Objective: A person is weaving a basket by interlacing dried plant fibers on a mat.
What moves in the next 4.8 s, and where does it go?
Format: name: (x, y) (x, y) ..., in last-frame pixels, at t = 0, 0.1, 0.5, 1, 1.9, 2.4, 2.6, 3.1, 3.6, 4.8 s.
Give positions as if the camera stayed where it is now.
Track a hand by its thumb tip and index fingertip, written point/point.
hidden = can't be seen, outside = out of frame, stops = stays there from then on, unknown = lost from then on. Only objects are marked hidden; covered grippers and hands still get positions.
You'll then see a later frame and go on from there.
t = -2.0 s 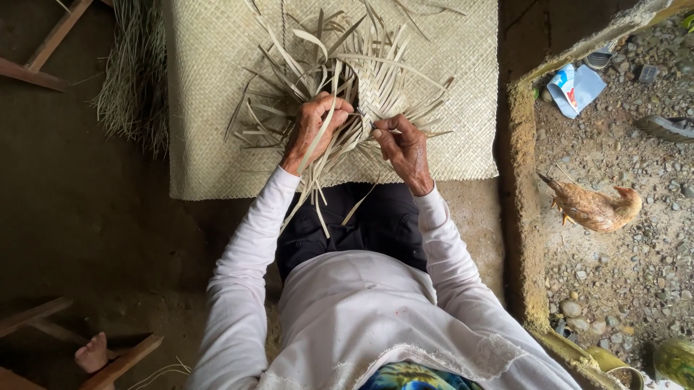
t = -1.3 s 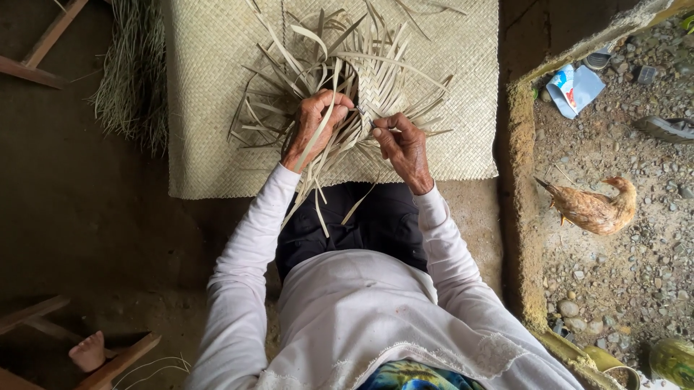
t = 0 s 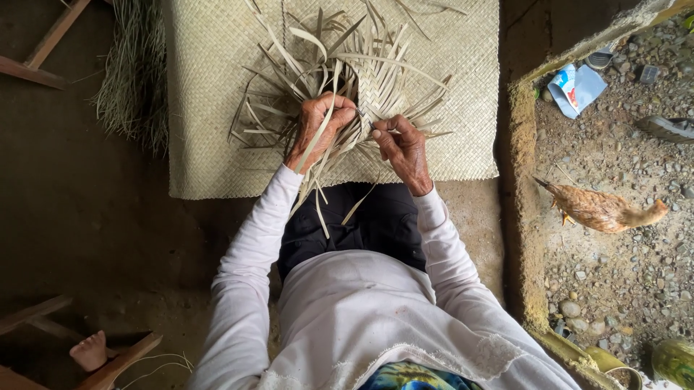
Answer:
partly woven straw basket: (360, 89) (360, 89) (359, 91) (359, 92) (357, 92) (356, 91) (354, 90) (357, 87) (354, 87) (338, 90)
left hand: (355, 113)/(353, 109) (354, 112)/(354, 108) (352, 114)/(352, 110) (357, 115)/(355, 110) (350, 108)/(355, 104) (364, 115)/(365, 111) (369, 108)/(365, 109) (358, 117)/(355, 105) (354, 108)/(344, 113) (354, 125)/(330, 119)
right hand: (374, 131)/(374, 126) (374, 131)/(374, 127) (373, 132)/(374, 128) (374, 132)/(375, 128) (371, 132)/(372, 129) (369, 132)/(372, 130) (365, 134)/(368, 133) (367, 130)/(368, 127) (373, 134)/(365, 125) (376, 137)/(361, 121)

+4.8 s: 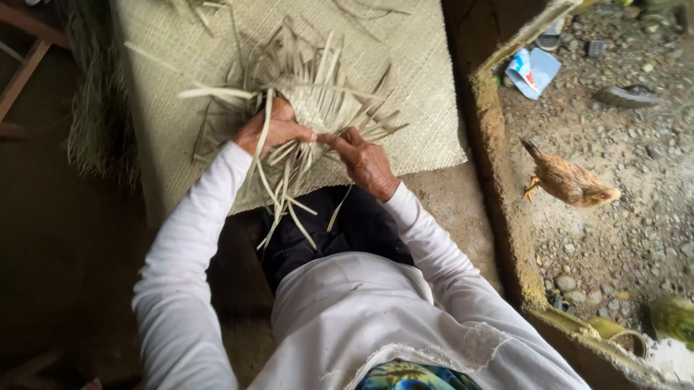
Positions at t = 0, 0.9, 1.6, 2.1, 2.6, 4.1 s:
left hand: (317, 139)/(294, 136) (269, 143)/(288, 126) (295, 124)/(301, 141) (293, 137)/(303, 145) (291, 134)/(300, 135) (308, 122)/(307, 123)
right hand: (338, 148)/(320, 136) (340, 148)/(318, 127) (332, 158)/(310, 136) (333, 159)/(309, 140) (346, 167)/(318, 146) (393, 198)/(373, 179)

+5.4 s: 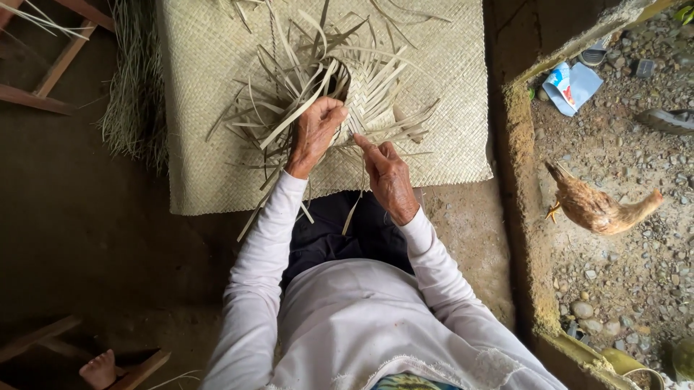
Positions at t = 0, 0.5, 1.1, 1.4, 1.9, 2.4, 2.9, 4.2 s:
left hand: (346, 110)/(346, 106) (342, 111)/(340, 103) (339, 119)/(336, 112) (337, 120)/(333, 112) (336, 120)/(335, 114) (350, 125)/(346, 116) (326, 133)/(333, 126) (340, 126)/(336, 123)
right hand: (367, 159)/(355, 136) (366, 153)/(351, 140) (361, 153)/(350, 134) (364, 154)/(349, 138) (361, 150)/(349, 134) (357, 141)/(354, 139) stops

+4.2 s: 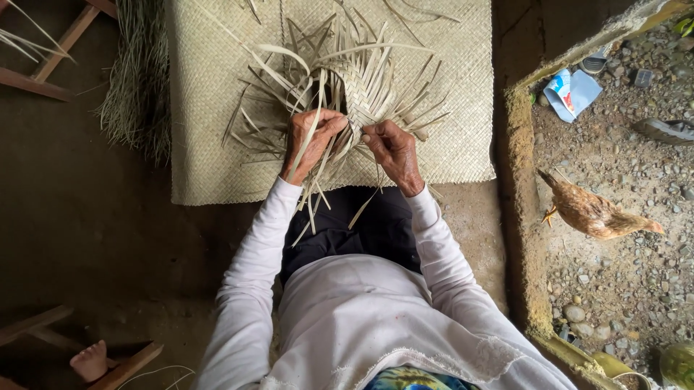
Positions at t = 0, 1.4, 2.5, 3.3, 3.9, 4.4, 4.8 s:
partly woven straw basket: (346, 94) (344, 95) (345, 92) (340, 94) (329, 94) stops
left hand: (349, 119)/(345, 116) (345, 120)/(346, 117) (345, 119)/(343, 106) (348, 126)/(334, 125) (347, 133)/(329, 130) (349, 134)/(333, 117) (348, 129)/(335, 132)
right hand: (363, 135)/(365, 134) (364, 135)/(364, 132) (366, 138)/(359, 129) (365, 141)/(357, 132) (381, 152)/(359, 131) (392, 159)/(375, 139) (393, 164)/(376, 143)

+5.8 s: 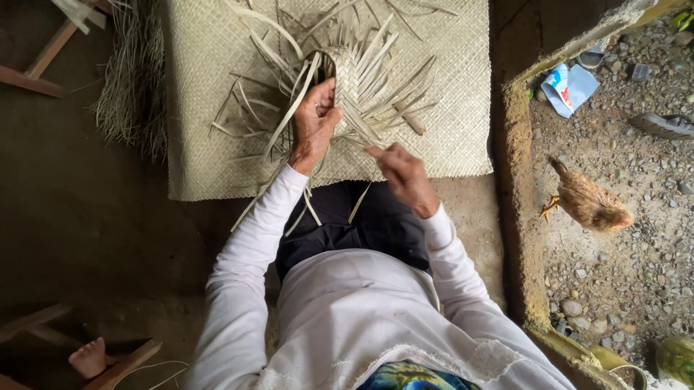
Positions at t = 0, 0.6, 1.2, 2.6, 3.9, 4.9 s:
left hand: (341, 110)/(336, 79) (339, 106)/(338, 102) (342, 113)/(341, 101) (331, 140)/(335, 130) (337, 126)/(336, 118) (341, 122)/(339, 122)
right hand: (380, 164)/(370, 162) (365, 147)/(353, 130) (359, 139)/(351, 142) (350, 132)/(352, 131) (358, 135)/(359, 130) (357, 138)/(357, 132)

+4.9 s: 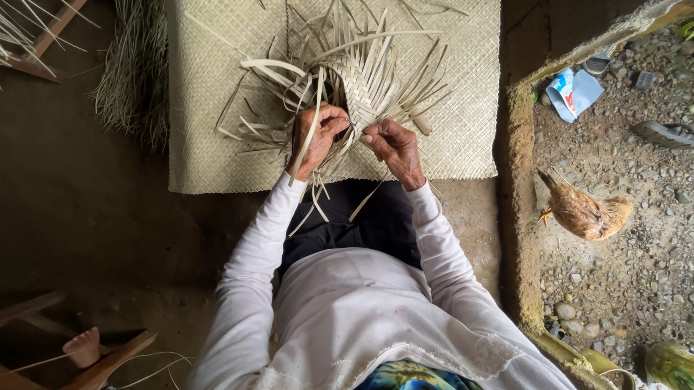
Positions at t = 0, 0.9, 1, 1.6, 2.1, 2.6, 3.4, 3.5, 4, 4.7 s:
partly woven straw basket: (348, 90) (346, 91) (347, 91) (344, 90) (339, 91) (337, 90) (350, 86) (350, 86) (338, 87) (333, 86)
left hand: (350, 119)/(348, 120) (354, 120)/(347, 115) (355, 119)/(349, 115) (349, 124)/(339, 106) (366, 130)/(342, 131) (345, 126)/(341, 120) (349, 125)/(347, 119) (363, 128)/(347, 127) (359, 123)/(345, 128) (356, 122)/(340, 125)
right hand: (365, 137)/(365, 131) (364, 137)/(364, 133) (363, 137)/(364, 134) (361, 136)/(364, 134) (361, 140)/(361, 137) (369, 139)/(355, 132) (380, 137)/(367, 125) (380, 136)/(367, 124) (380, 140)/(362, 116) (374, 137)/(358, 118)

